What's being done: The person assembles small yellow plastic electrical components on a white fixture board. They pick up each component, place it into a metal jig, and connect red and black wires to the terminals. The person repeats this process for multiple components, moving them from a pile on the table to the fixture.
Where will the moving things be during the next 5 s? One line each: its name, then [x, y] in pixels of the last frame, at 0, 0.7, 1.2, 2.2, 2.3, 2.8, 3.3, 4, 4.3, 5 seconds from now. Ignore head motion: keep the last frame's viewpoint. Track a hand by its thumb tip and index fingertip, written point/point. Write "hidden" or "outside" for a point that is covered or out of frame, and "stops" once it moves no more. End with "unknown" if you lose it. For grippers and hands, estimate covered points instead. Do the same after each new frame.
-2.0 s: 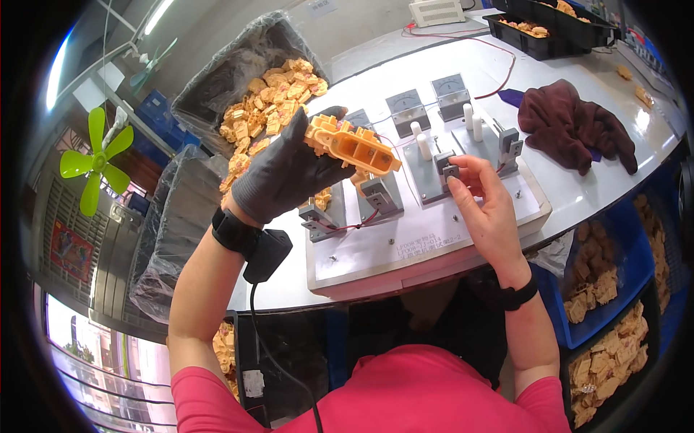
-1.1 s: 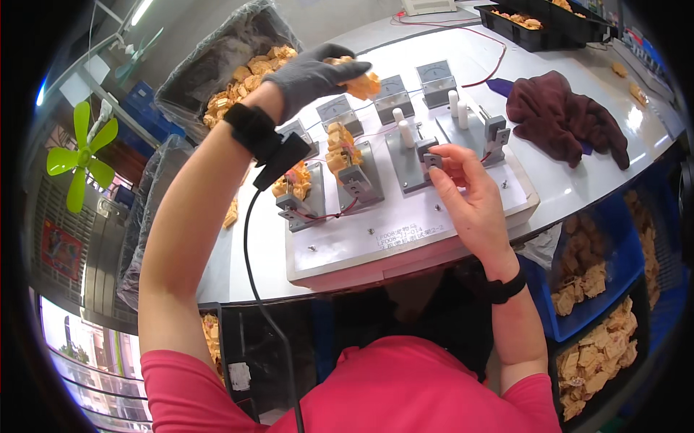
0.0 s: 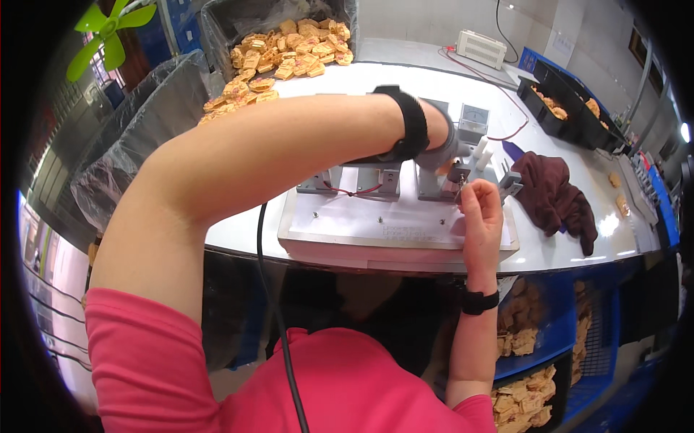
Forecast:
yellow plastic gearbox: [445, 166] [437, 148] stops
yellow plastic gearbox: [224, 148] [224, 148] [223, 147] [227, 181] [235, 180] stops
left hand: [426, 160]/[460, 153] [241, 163]/[241, 140] [231, 169]/[225, 144] [221, 195]/[219, 171] [225, 200]/[223, 172] [312, 225]/[310, 215] [315, 224]/[313, 216] [314, 228]/[313, 219] [315, 225]/[313, 217] [321, 216]/[316, 214]
right hand: [463, 189]/[464, 188] [468, 196]/[475, 181] [478, 201]/[480, 189] [476, 202]/[480, 193] [473, 214]/[477, 207] [456, 228]/[457, 223] [456, 222]/[459, 216] [395, 226]/[398, 221] stops

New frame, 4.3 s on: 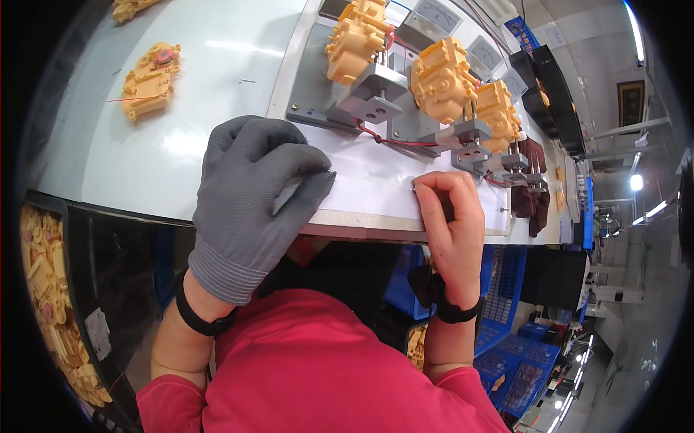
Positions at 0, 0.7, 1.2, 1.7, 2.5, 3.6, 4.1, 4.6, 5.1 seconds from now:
left hand: [312, 180]/[309, 165] [327, 167]/[314, 159] [315, 171]/[310, 158] [316, 171]/[309, 159] [319, 175]/[311, 164] [269, 152]/[263, 136] [259, 138]/[253, 126] stops
right hand: [419, 191]/[423, 185] [417, 192]/[422, 183] [418, 194]/[421, 182] [419, 193]/[422, 182] [415, 193]/[419, 185] [392, 179]/[405, 186] stops

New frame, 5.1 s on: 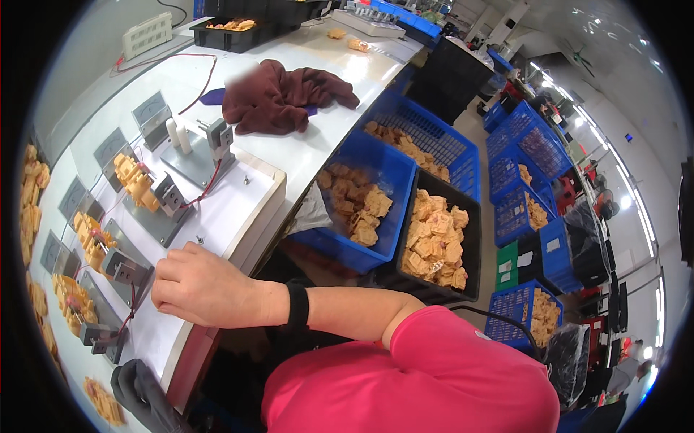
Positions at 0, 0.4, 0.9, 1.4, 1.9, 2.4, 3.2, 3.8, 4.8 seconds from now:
left hand: [137, 370]/[132, 363] [145, 370]/[138, 366] [153, 366]/[147, 366] [155, 364]/[146, 362] [157, 369]/[149, 369] [141, 370]/[136, 363] [129, 359]/[140, 373] [130, 361]/[141, 377] [130, 366]/[142, 379]
right hand: [165, 309]/[170, 303] [175, 296]/[166, 285] [217, 232]/[211, 224] [219, 227]/[215, 220] [223, 234]/[221, 228] [202, 242]/[206, 236] [199, 244]/[199, 237] stops

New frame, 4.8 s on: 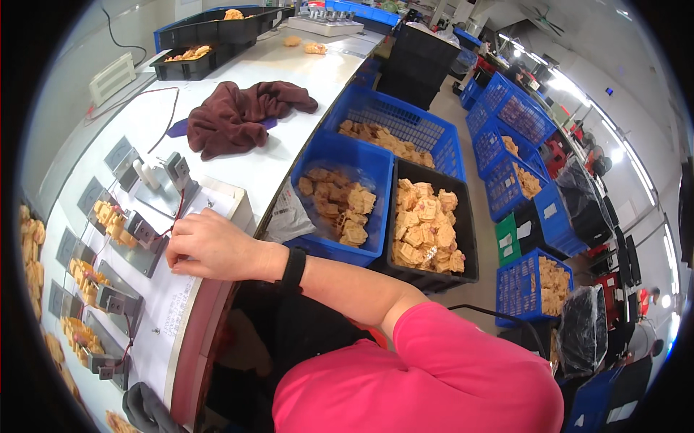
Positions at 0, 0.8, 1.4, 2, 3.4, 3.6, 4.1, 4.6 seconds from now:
left hand: [140, 392]/[153, 402] [143, 390]/[139, 385] [144, 392]/[140, 387] [141, 385]/[147, 394] [140, 389]/[150, 400] [139, 390]/[154, 402] [159, 389]/[152, 390] [164, 389]/[156, 388]
right hand: [178, 271]/[182, 266] [180, 271]/[183, 264] [181, 271]/[181, 263] [180, 267]/[181, 263] [177, 270]/[179, 266] [179, 267]/[181, 263] [189, 259]/[190, 254] [197, 253]/[192, 251]

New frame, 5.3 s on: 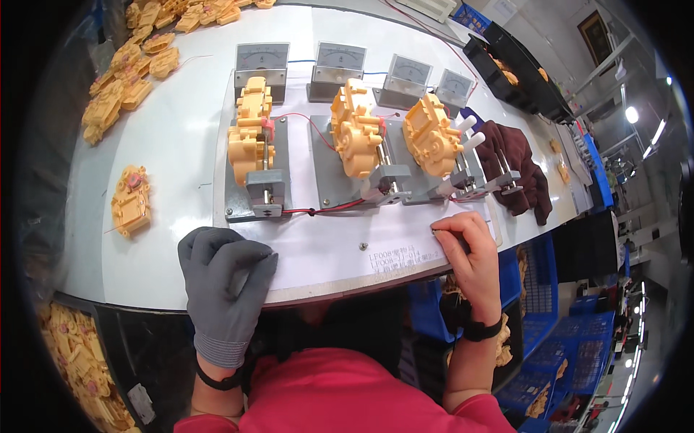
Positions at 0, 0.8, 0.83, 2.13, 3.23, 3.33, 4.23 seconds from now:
right hand: [440, 236]/[439, 230] [440, 227]/[441, 223] [440, 227]/[441, 223] [370, 243]/[373, 237] stops

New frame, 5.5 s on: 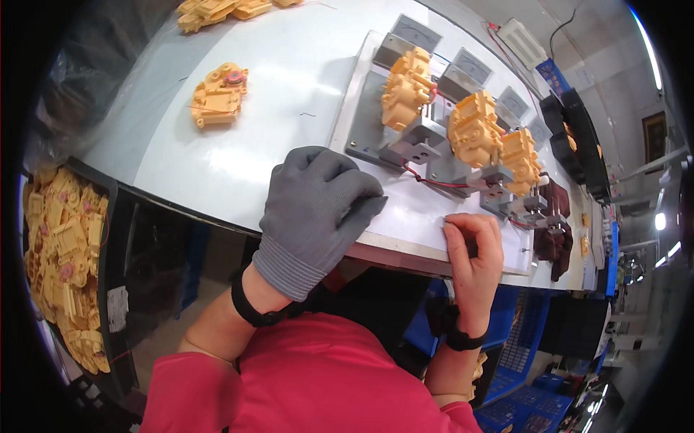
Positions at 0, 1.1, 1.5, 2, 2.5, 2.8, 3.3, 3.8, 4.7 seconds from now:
right hand: [444, 231]/[450, 221] [494, 239]/[495, 233] [488, 241]/[494, 229] [450, 233]/[453, 225] [451, 229]/[455, 225] [452, 228]/[455, 223] [455, 229]/[457, 225] [457, 228]/[457, 224] [437, 227]/[444, 222]

